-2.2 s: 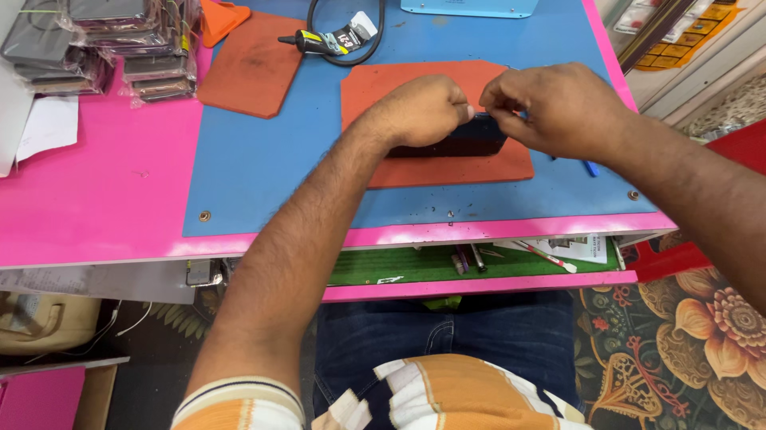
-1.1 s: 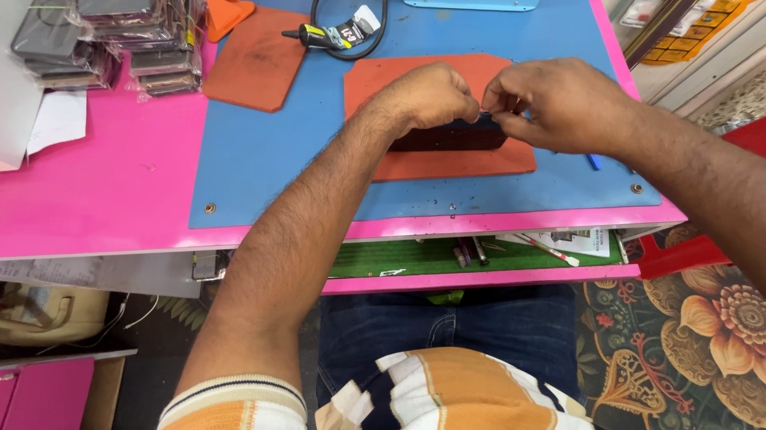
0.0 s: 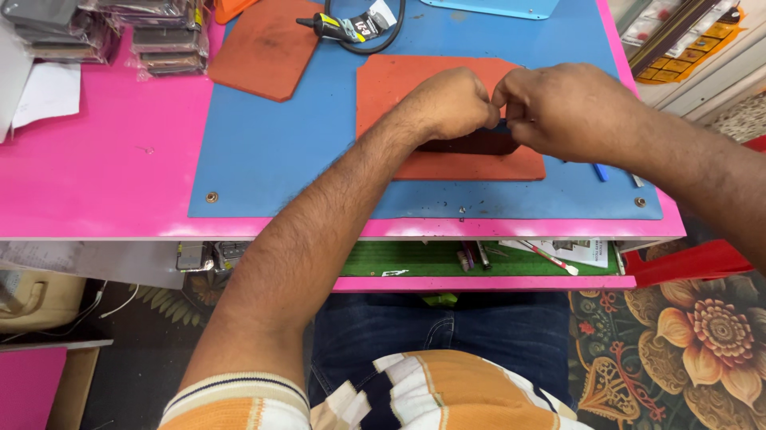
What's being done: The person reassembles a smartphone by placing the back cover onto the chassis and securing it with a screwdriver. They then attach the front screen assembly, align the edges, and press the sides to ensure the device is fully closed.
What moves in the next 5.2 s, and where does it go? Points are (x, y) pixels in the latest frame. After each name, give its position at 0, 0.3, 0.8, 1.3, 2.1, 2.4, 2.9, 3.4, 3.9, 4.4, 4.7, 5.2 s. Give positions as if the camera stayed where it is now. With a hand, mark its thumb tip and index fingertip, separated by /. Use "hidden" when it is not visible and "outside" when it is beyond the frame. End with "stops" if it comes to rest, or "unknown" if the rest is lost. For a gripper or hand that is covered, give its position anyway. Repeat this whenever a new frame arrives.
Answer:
left hand: (487, 123)/(469, 130) (487, 127)/(469, 132) (486, 126)/(476, 128) (491, 126)/(482, 125) (486, 110)/(481, 101) (482, 126)/(486, 119) stops
right hand: (518, 124)/(504, 104) (511, 133)/(498, 106) (512, 133)/(506, 110) (516, 133)/(496, 102) (510, 113)/(507, 89) (513, 122)/(511, 90) (536, 110)/(522, 97) (534, 116)/(520, 100) (534, 114)/(514, 99) (531, 117)/(516, 98) (526, 109)/(523, 93) (513, 116)/(504, 88)

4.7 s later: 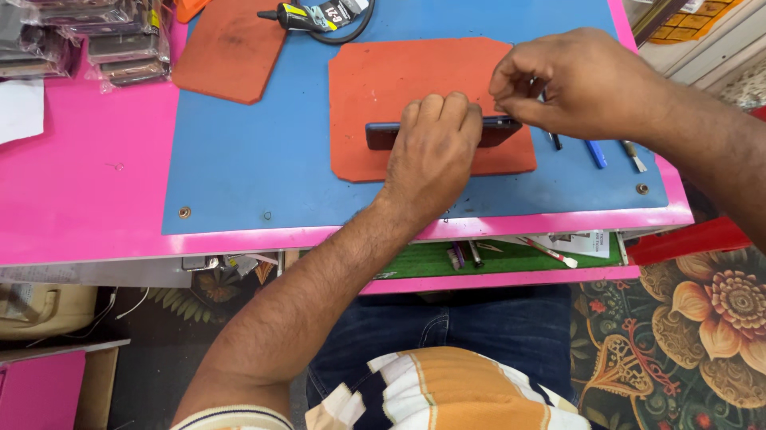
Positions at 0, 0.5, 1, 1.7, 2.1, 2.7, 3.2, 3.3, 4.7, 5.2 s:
dark blue smartphone: (442, 133) (432, 129) (428, 129) (437, 133) (439, 136) (449, 139) (452, 129) (446, 135) (490, 101) (501, 103)
left hand: (464, 132)/(470, 119) (456, 127)/(465, 116) (461, 124)/(465, 107) (471, 133)/(463, 117) (479, 138)/(469, 124) (478, 133)/(470, 123) (429, 128)/(428, 106) (412, 136)/(414, 117) (483, 90)/(489, 59) (491, 109)/(485, 69)
right hand: (511, 105)/(508, 88) (498, 113)/(487, 83) (486, 119)/(481, 83) (514, 88)/(505, 85) (504, 144)/(497, 113) (499, 129)/(500, 117) (543, 125)/(551, 96) (552, 127)/(561, 98) (521, 93)/(527, 47) (567, 50)/(555, 37)

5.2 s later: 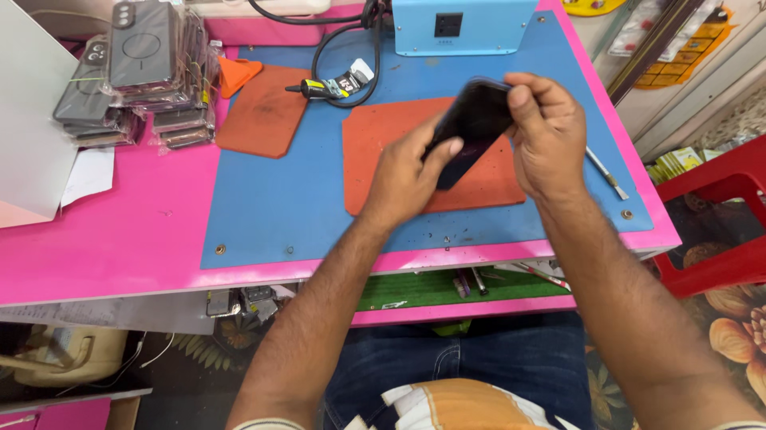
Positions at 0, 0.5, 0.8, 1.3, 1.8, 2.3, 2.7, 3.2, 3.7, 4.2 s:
dark blue smartphone: (469, 131) (454, 150) (455, 152) (441, 162) (447, 137) (436, 124) (472, 131) (431, 152) stops
small black SIM tray: (546, 159) (546, 159) (546, 159) (546, 159) (546, 159) (546, 159) (542, 151) (514, 138) (474, 119) (464, 127)
left hand: (458, 136)/(452, 106) (458, 149)/(455, 138) (460, 147)/(454, 141) (429, 159)/(433, 139) (425, 143)/(422, 116) (437, 103)/(434, 83) (462, 141)/(461, 124) (426, 159)/(424, 148) (461, 145)/(444, 147) (462, 146)/(444, 149)
right hand: (517, 86)/(508, 76) (477, 136)/(473, 126) (477, 134)/(476, 126) (455, 152)/(451, 141) (468, 126)/(463, 116) (542, 160)/(547, 132) (549, 168)/(551, 143) (552, 166)/(559, 140) (489, 115)/(497, 107) (477, 124)/(479, 118)

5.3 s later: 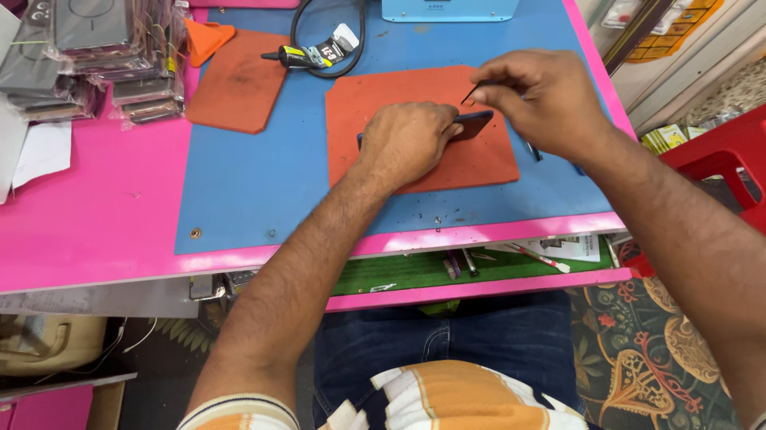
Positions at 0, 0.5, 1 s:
right hand: (478, 96)/(478, 80) (480, 105)/(477, 93) (478, 112)/(472, 114)

